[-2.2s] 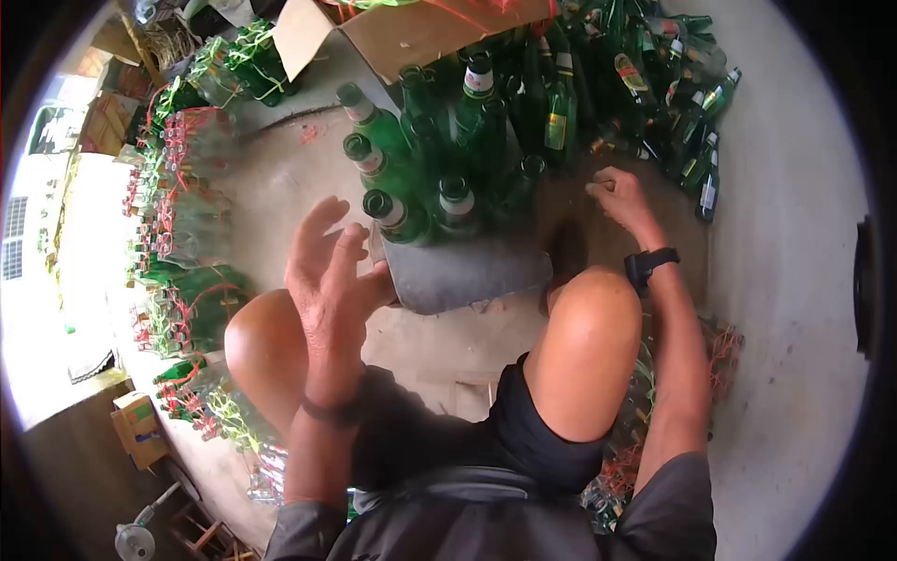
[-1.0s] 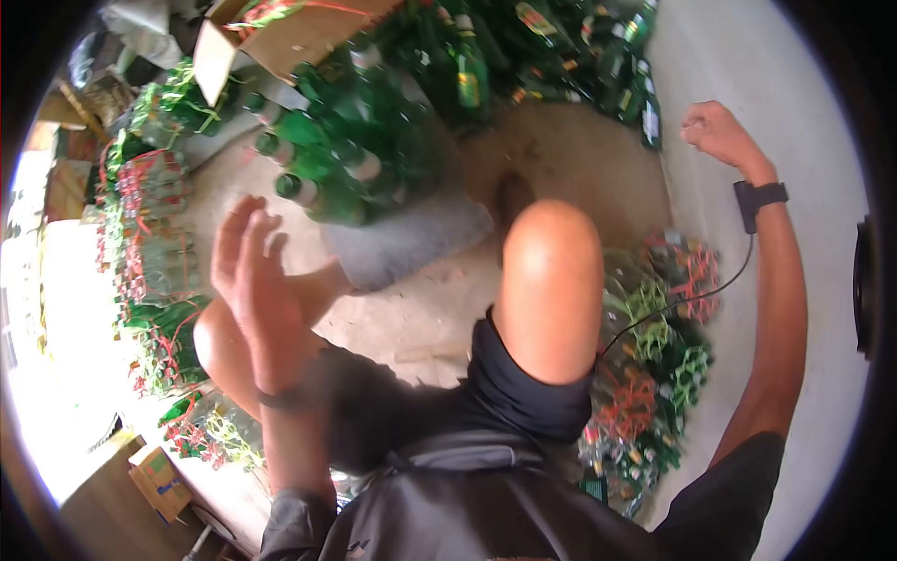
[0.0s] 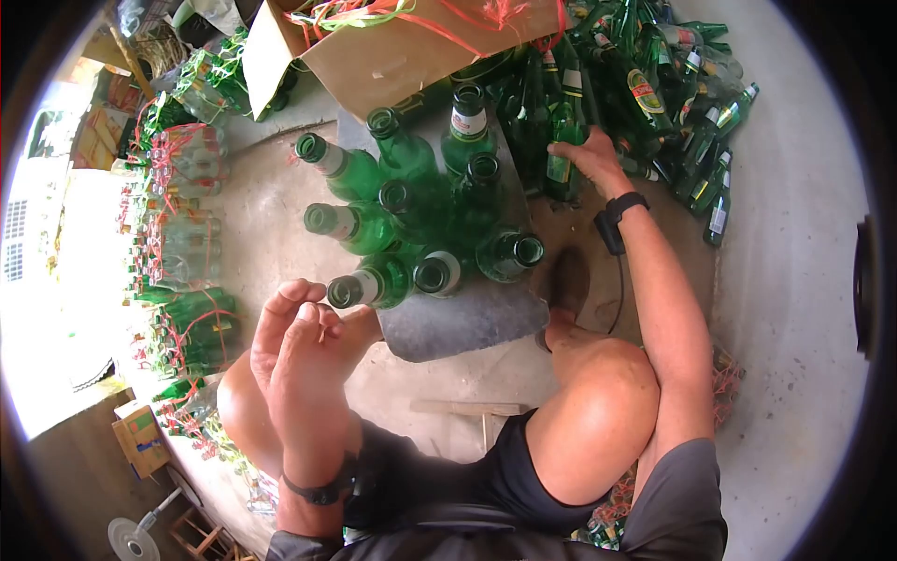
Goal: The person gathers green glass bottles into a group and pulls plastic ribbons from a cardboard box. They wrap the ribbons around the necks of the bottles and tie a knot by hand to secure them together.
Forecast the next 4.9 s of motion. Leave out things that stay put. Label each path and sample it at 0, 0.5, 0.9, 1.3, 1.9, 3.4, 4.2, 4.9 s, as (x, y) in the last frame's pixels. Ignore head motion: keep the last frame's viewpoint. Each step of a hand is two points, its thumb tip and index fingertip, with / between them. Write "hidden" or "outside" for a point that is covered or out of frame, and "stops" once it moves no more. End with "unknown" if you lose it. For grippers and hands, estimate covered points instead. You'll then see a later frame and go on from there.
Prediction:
green glass bottle with white neck label: (565, 137) (611, 163) (645, 250) (633, 281) (623, 295) (579, 438) hidden hidden
light green plastic ribbon: (357, 13) (357, 13) (357, 13) (357, 13) (357, 13) (357, 13) outside (190, 135)
left hand: (307, 317)/(301, 278) (311, 314)/(305, 278) (308, 301)/(301, 275) (310, 300)/(302, 270) (320, 299)/(312, 269) (294, 271)/(299, 229) (277, 276)/(281, 242) (278, 320)/(335, 251)
right hand: (552, 149)/(569, 134) (601, 169)/(613, 154) (629, 256)/(653, 246) (617, 284)/(642, 274) (608, 303)/(629, 295) (490, 55)/outside (413, 10)/outside (374, 209)/(364, 174)

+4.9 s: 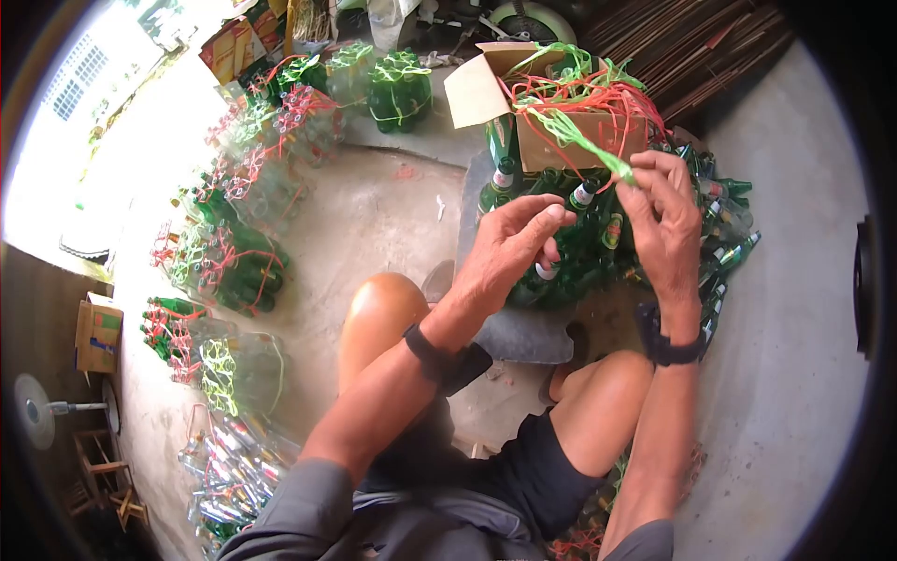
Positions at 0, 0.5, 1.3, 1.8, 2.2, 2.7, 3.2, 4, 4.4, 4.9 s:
light green plastic ribbon: (577, 133) (563, 242) (551, 312) (533, 312) (506, 353) (457, 342) (450, 387) (391, 395) (438, 402) (361, 388)
left hand: (555, 207)/(562, 205) (564, 217)/(574, 216) (495, 249)/(507, 242) (424, 278)/(455, 265) (324, 276)/(346, 284) (233, 298)/(261, 299) (466, 431)/(471, 430) (236, 342)/(255, 352) (451, 435)/(453, 436) (248, 354)/(260, 378)
right hand: (625, 185)/(627, 177) (583, 321)/(584, 308) (626, 380)/(626, 374) (641, 372)/(640, 366) (628, 388)/(628, 379) (592, 403)/(596, 400) (491, 443)/(488, 436) (535, 440)/(550, 439) (463, 461)/(482, 461) (534, 417)/(557, 418)

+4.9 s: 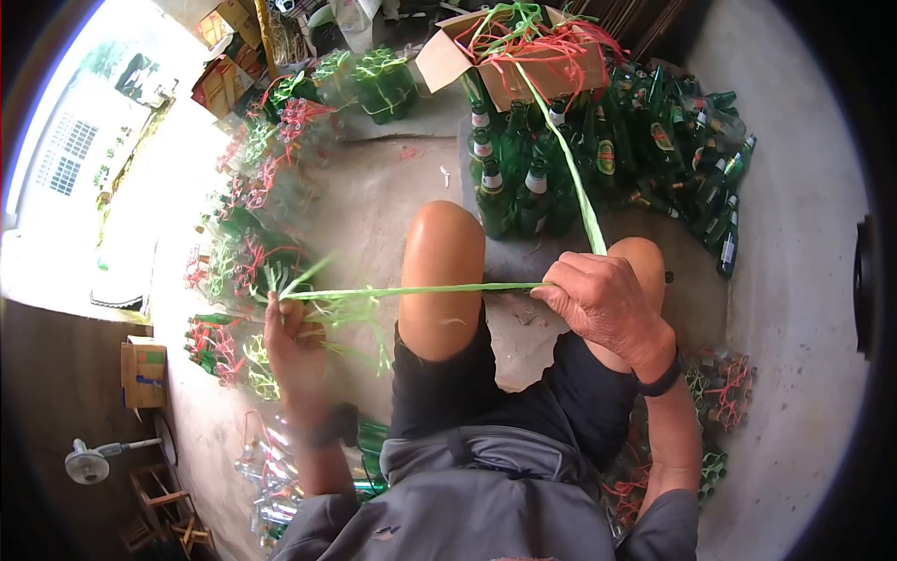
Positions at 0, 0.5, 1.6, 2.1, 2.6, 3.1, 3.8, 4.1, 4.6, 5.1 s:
light green plastic ribbon: (378, 297) (444, 292) (431, 269) (364, 299) (387, 282) (490, 275) (477, 281) (425, 280) (421, 314) (277, 306)
tangle of red plastic ribbons: (547, 42) (547, 42) (547, 42) (535, 69) (531, 82) (523, 99) (491, 78) (491, 78) (492, 66) (496, 66)
left hand: (279, 295)/(291, 314) (451, 324)/(452, 320) (442, 299)/(452, 290) (313, 304)/(323, 302) (353, 290)/(364, 293) (508, 314)/(523, 294) (440, 265)/(465, 272) (387, 249)/(408, 266) (348, 308)/(382, 315) (224, 336)/(241, 339)
right hand: (541, 294)/(564, 292) (469, 354)/(488, 348) (463, 336)/(477, 328) (523, 258)/(539, 249) (490, 314)/(507, 310) (453, 398)/(463, 391) (495, 389)/(487, 350) (564, 163)/(559, 140) (502, 112)/(492, 98) (511, 110)/(516, 110)

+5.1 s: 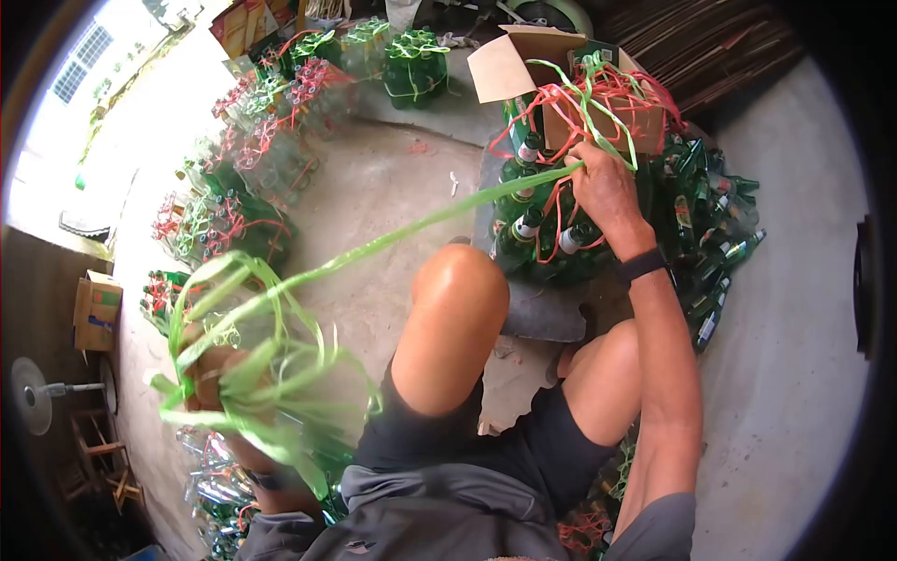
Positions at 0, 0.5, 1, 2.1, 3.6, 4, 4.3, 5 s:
light green plastic ribbon: (266, 344) (434, 245) (458, 234) (433, 272) (288, 320) (331, 290) (447, 259) (478, 239)
left hand: (195, 361)/(216, 370) (398, 236)/(416, 255) (431, 241)/(452, 238) (433, 274)/(454, 303) (236, 326)/(255, 345) (288, 288)/(309, 300) (445, 227)/(455, 249) (477, 220)/(492, 236)
right hand: (572, 160)/(577, 160) (512, 257)/(527, 262) (471, 273)/(477, 259) (467, 273)/(461, 250) (500, 239)/(504, 231) (514, 248)/(515, 240) (490, 300)/(478, 286) (571, 154)/(564, 144)

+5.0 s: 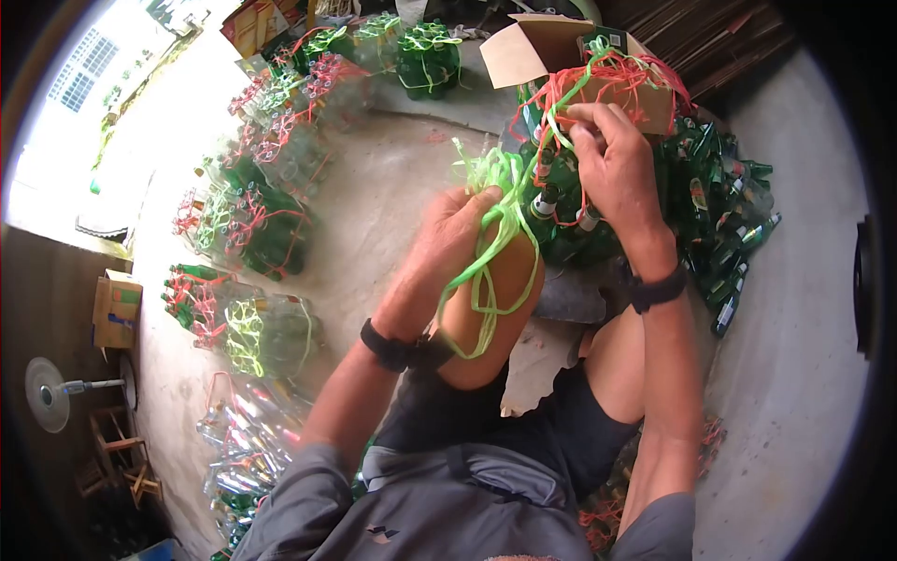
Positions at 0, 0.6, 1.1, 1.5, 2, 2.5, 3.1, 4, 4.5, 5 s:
light green plastic ribbon: (498, 210) (514, 208) (509, 208) (536, 199) (541, 192) (552, 208) (547, 209) (553, 205) (559, 214) (565, 222)
left hand: (496, 192)/(511, 207) (515, 201)/(532, 205) (508, 196)/(525, 205) (541, 172)/(546, 175) (546, 158)/(525, 133) (553, 184)/(558, 169) (549, 178)/(544, 175) (548, 203)/(556, 200) (565, 195)/(557, 210) (587, 214)/(576, 223)
right hand: (582, 127)/(575, 118) (552, 126)/(560, 130) (603, 129)/(603, 125) (611, 138)/(610, 138) (606, 153)/(599, 160) (593, 168)/(582, 176) (569, 180)/(557, 183) (606, 167)/(602, 173) (585, 201)/(591, 216) (561, 279)/(559, 275)

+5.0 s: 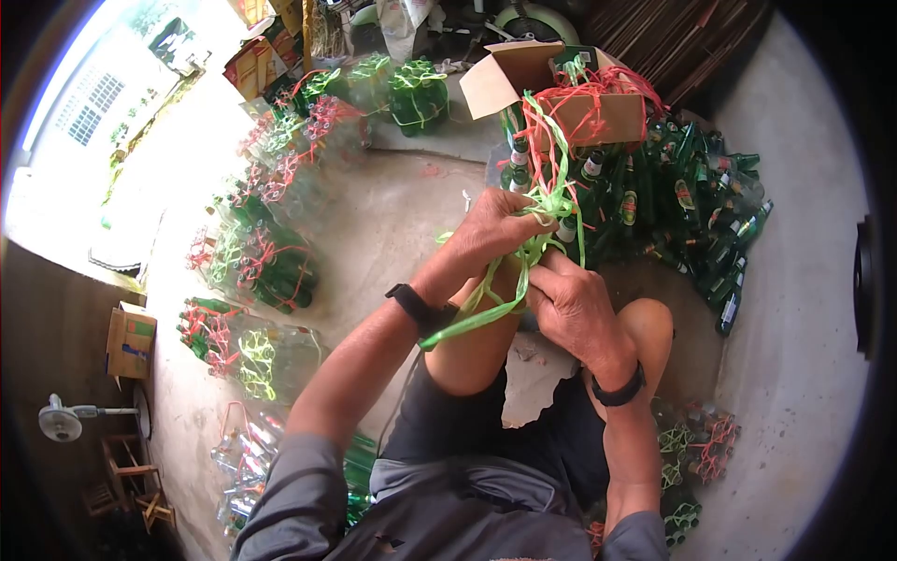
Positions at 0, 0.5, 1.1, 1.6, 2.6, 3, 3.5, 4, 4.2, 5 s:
light green plastic ribbon: (533, 231) (528, 251) (535, 250) (530, 243) (543, 261) (550, 258) (543, 249) (477, 249) (416, 242) (340, 293)
left hand: (551, 221)/(545, 232) (540, 205)/(542, 217) (553, 215)/(559, 227) (548, 222)/(559, 230) (545, 209)/(553, 227) (548, 210)/(549, 223) (538, 203)/(544, 217) (455, 227)/(462, 226) (378, 219)/(387, 211) (271, 293)/(278, 281)
right hand: (534, 284)/(532, 280) (541, 382)/(546, 378) (557, 254)/(562, 247) (539, 243)/(548, 245) (592, 392)/(601, 397) (630, 405)/(631, 411) (700, 431)/(694, 436) (761, 408)/(751, 411) (782, 397)/(771, 402) (671, 269)/(674, 270)

